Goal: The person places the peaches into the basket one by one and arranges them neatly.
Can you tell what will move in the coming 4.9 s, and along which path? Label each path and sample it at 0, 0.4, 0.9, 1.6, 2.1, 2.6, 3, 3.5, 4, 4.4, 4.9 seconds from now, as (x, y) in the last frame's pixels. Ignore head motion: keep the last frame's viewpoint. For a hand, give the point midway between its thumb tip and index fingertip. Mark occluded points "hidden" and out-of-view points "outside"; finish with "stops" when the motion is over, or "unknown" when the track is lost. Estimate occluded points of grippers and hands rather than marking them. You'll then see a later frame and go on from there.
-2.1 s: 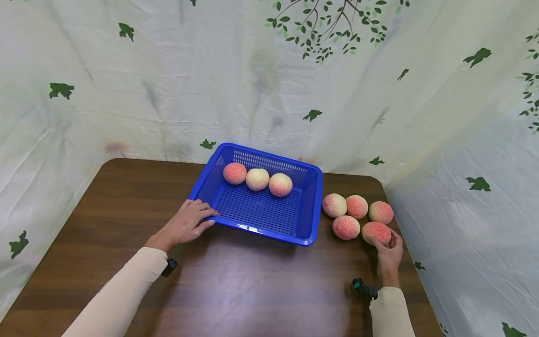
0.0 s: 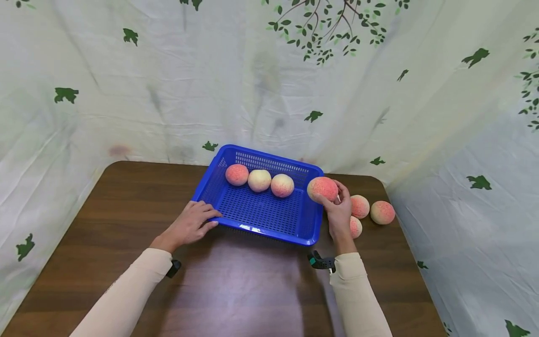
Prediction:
pink-red peach: (323, 190) (298, 185) (273, 183) (243, 186) (231, 193) stops
right hand: (317, 187) (292, 181) (267, 178) (235, 183) (224, 188) (223, 190) (223, 189) (223, 189) (229, 186) (240, 189) (277, 190)

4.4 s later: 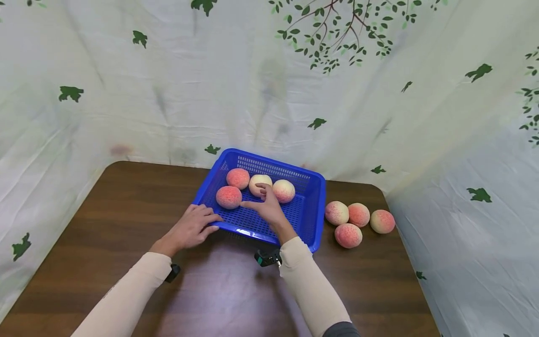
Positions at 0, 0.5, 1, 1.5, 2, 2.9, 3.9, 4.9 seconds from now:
pink-red peach: (348, 236) (348, 236) (348, 236) (348, 236) (348, 234) (349, 238) (332, 210) (291, 195)
right hand: (242, 193) (279, 195) (318, 202) (342, 220) (341, 229) (342, 233) (326, 206) (283, 189)

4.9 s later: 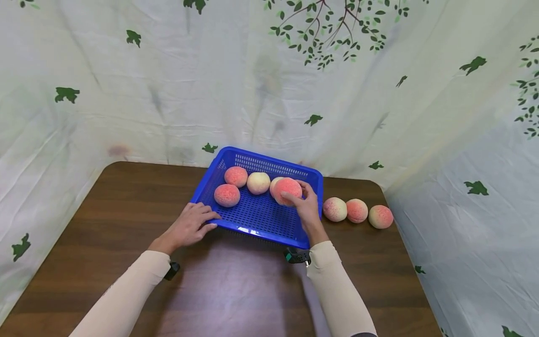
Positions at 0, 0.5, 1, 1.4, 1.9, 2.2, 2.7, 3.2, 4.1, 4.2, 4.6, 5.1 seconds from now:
pink-red peach: (288, 192) (271, 189) (259, 194) (254, 199) stops
right hand: (280, 186) (263, 184) (252, 189) (245, 195) (244, 197) (243, 198) (252, 193) (280, 186) (327, 191) (329, 194) (324, 202) (316, 207)

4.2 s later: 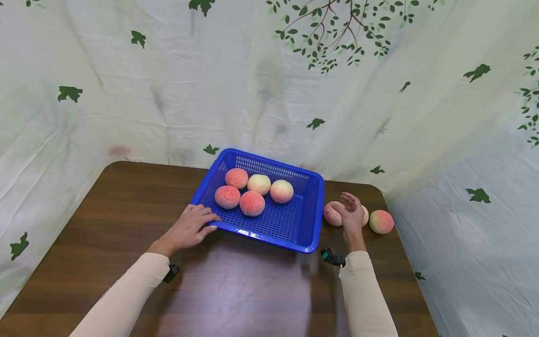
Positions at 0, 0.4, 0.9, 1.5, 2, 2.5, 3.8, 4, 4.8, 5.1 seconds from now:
cream and pink speckled peach: (334, 213) (333, 212) (328, 216) (329, 219) (333, 216) (339, 207) (297, 195) (291, 197) (281, 203) (277, 207)
right hand: (330, 197) (325, 205) (317, 211) (318, 214) (324, 209) (333, 200) (290, 187) (283, 191) (274, 199) (269, 204)

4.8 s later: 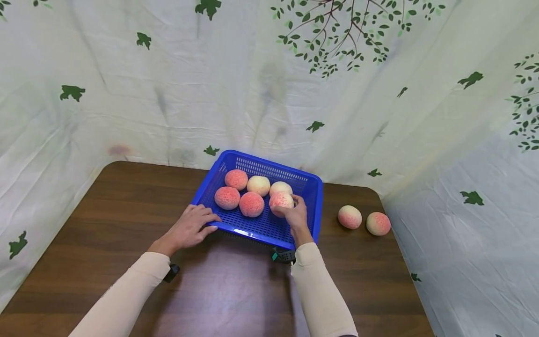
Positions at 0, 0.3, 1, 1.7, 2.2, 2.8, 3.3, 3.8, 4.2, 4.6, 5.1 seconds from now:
cream and pink peach: (349, 217) (349, 217) (349, 217) (349, 217) (349, 217) (349, 217) (348, 215) (346, 215) (346, 214) (346, 209) (339, 204)
right hand: (274, 200) (269, 205) (268, 211) (276, 201) (306, 192) (341, 201) (339, 210) (337, 211) (341, 210) (341, 205) (333, 199)

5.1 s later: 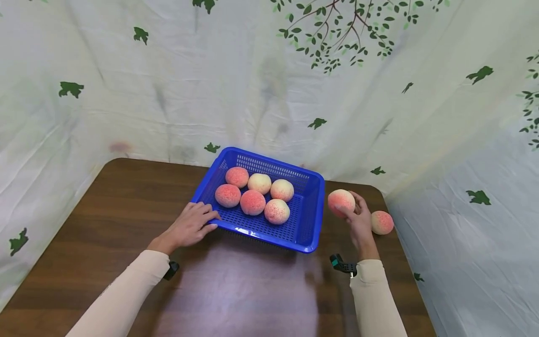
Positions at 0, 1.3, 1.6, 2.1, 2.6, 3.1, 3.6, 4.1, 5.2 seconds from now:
cream and pink peach: (341, 203) (275, 196) (257, 198) (240, 203) (235, 205) (232, 210) stops
right hand: (335, 198) (267, 192) (252, 193) (233, 198) (227, 199) (222, 206) stops

